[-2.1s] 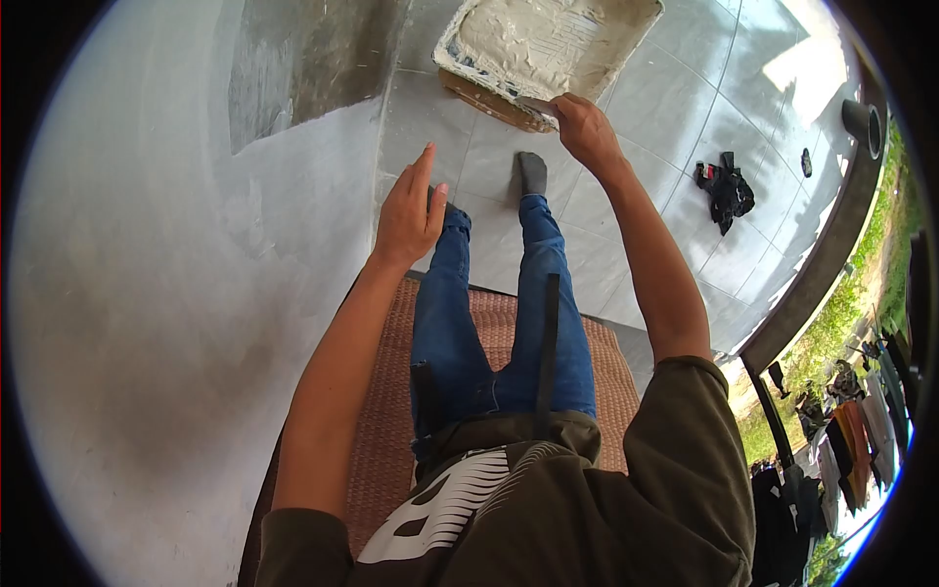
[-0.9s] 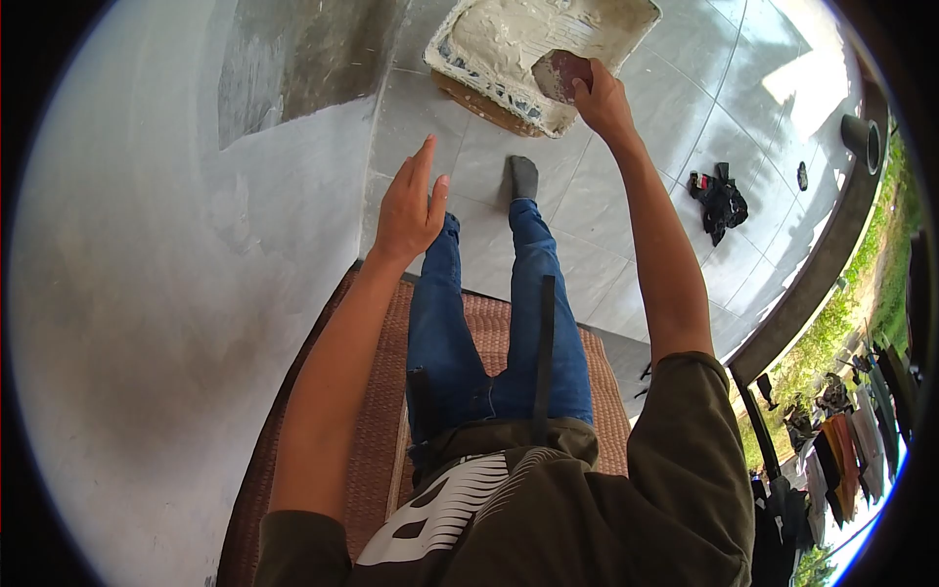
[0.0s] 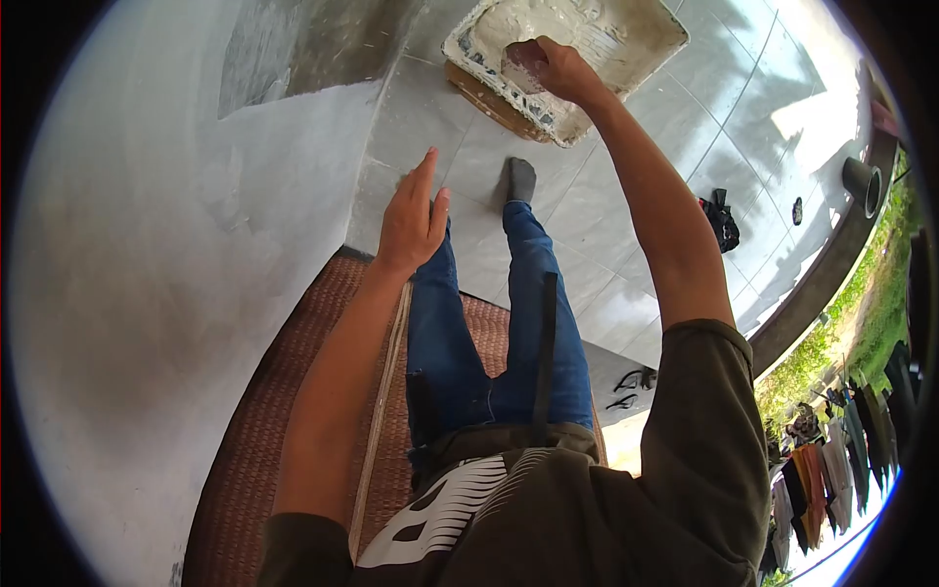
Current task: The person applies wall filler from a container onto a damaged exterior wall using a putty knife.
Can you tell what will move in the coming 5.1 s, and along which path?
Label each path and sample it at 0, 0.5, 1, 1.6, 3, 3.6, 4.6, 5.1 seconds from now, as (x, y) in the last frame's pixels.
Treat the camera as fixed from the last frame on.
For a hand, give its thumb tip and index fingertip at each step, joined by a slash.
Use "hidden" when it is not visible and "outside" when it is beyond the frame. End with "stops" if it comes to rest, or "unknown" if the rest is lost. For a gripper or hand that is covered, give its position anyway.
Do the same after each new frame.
pink plastic putty scraper: (525, 62) (526, 59) (465, 35) hidden hidden hidden hidden hidden
left hand: (446, 191)/(434, 151) (442, 187)/(428, 146) (339, 202)/(298, 146) unknown
right hand: (531, 58)/(528, 46) (534, 64)/(524, 55) (499, 28)/(464, 6) unknown

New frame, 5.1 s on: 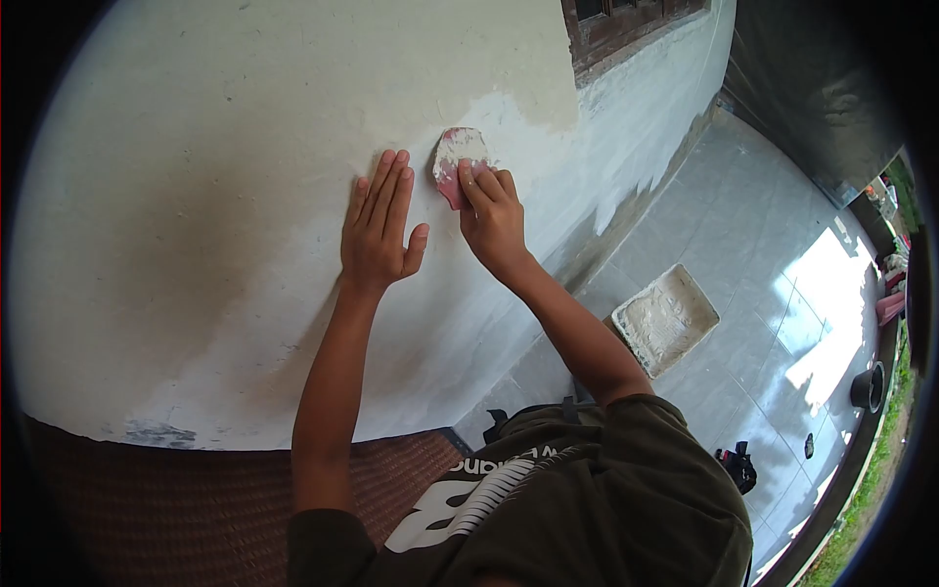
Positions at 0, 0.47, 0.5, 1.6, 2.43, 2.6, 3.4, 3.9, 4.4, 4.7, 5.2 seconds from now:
pink plastic putty scraper: (461, 164) (448, 142) (446, 151) (475, 154) (484, 176) (504, 123) (457, 151) (443, 122) (454, 117) (411, 226) (469, 113)
left hand: (420, 219)/(406, 164) (417, 221)/(399, 165) (417, 221)/(398, 166) (421, 217)/(405, 164) (421, 217)/(405, 162) (422, 216)/(406, 162) (420, 219)/(403, 164) (376, 257)/(353, 203) (368, 273)/(350, 220) stops
right hand: (470, 196)/(460, 160) (458, 177)/(448, 139) (457, 185)/(446, 146) (477, 185)/(476, 150) (489, 203)/(479, 167) (507, 147)/(507, 110) (457, 184)/(458, 146) (444, 149)/(442, 116) (458, 151)/(454, 111) (417, 254)/(410, 222) (467, 135)/(464, 105)

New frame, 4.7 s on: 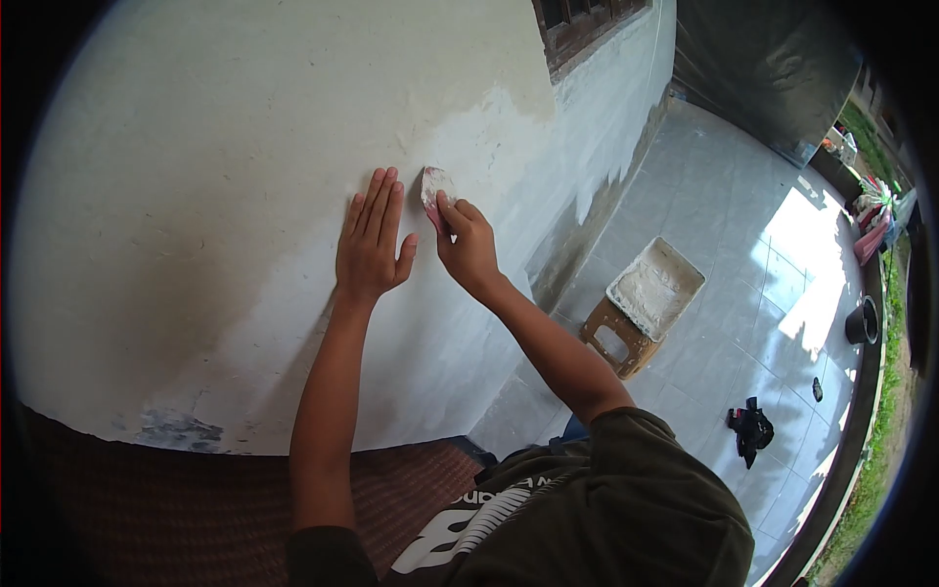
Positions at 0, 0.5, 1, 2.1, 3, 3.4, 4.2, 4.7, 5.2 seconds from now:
pink plastic putty scraper: (437, 197) (481, 100) (478, 139) (464, 175) (451, 122) (466, 97) (442, 122) (491, 122) (464, 120)
right hand: (443, 222)/(437, 192) (481, 117)/(478, 93) (481, 166)/(478, 127) (466, 198)/(460, 166) (448, 145)/(449, 114) (470, 125)/(468, 90) (439, 144)/(437, 118) (494, 138)/(491, 128) (460, 144)/(461, 110)

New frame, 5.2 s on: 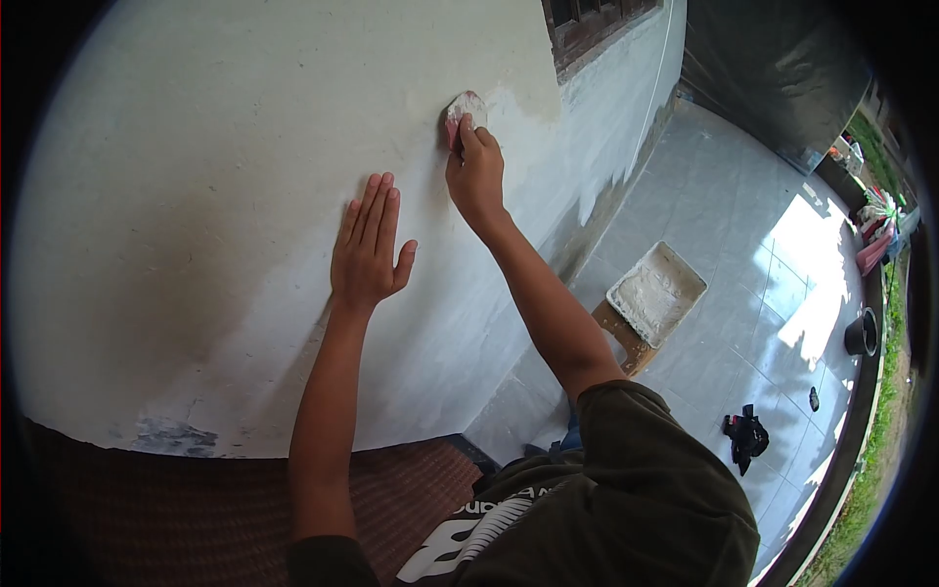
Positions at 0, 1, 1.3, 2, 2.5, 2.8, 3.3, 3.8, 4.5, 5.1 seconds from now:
pink plastic putty scraper: (465, 122) (489, 103) (454, 207) (606, 222) (660, 255) (663, 289) (651, 306) (641, 307) (639, 316) (641, 299)
left hand: (408, 236)/(391, 187) (407, 232)/(392, 184) (409, 232)/(395, 181) (525, 237)/(508, 197) (610, 254)/(596, 230) (613, 285)/(601, 266) (615, 305)/(606, 293) (616, 317)/(607, 306) (616, 321)/(609, 311) (606, 312)/(596, 301)
right hand: (460, 147)/(462, 111) (478, 130)/(482, 95) (457, 227)/(455, 202) (621, 221)/(609, 213) (665, 257)/(659, 250) (666, 290)/(665, 285) (653, 308)/(657, 304) (645, 308)/(648, 303) (640, 317)/(639, 312) (645, 298)/(638, 296)

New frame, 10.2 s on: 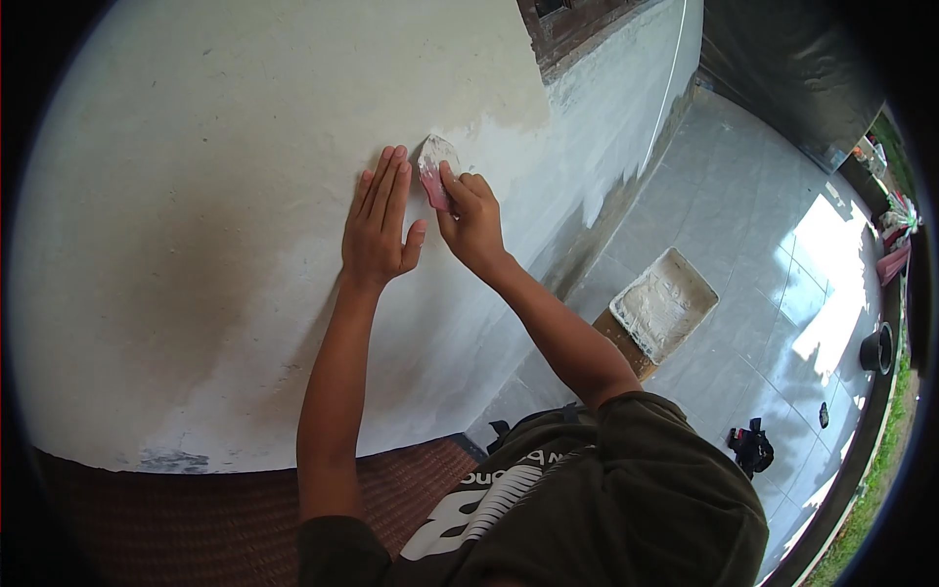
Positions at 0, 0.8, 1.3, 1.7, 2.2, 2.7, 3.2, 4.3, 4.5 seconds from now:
pink plastic putty scraper: (439, 170) (487, 165) (509, 131) (462, 157) (484, 119) (504, 127) (454, 179) (439, 149) (453, 163)
right hand: (443, 207)/(440, 166) (486, 184)/(479, 183) (508, 148)/(507, 122) (454, 191)/(466, 153) (483, 144)/(488, 114) (498, 146)/(502, 110) (456, 213)/(450, 172) (444, 183)/(442, 144) (457, 191)/(447, 151)

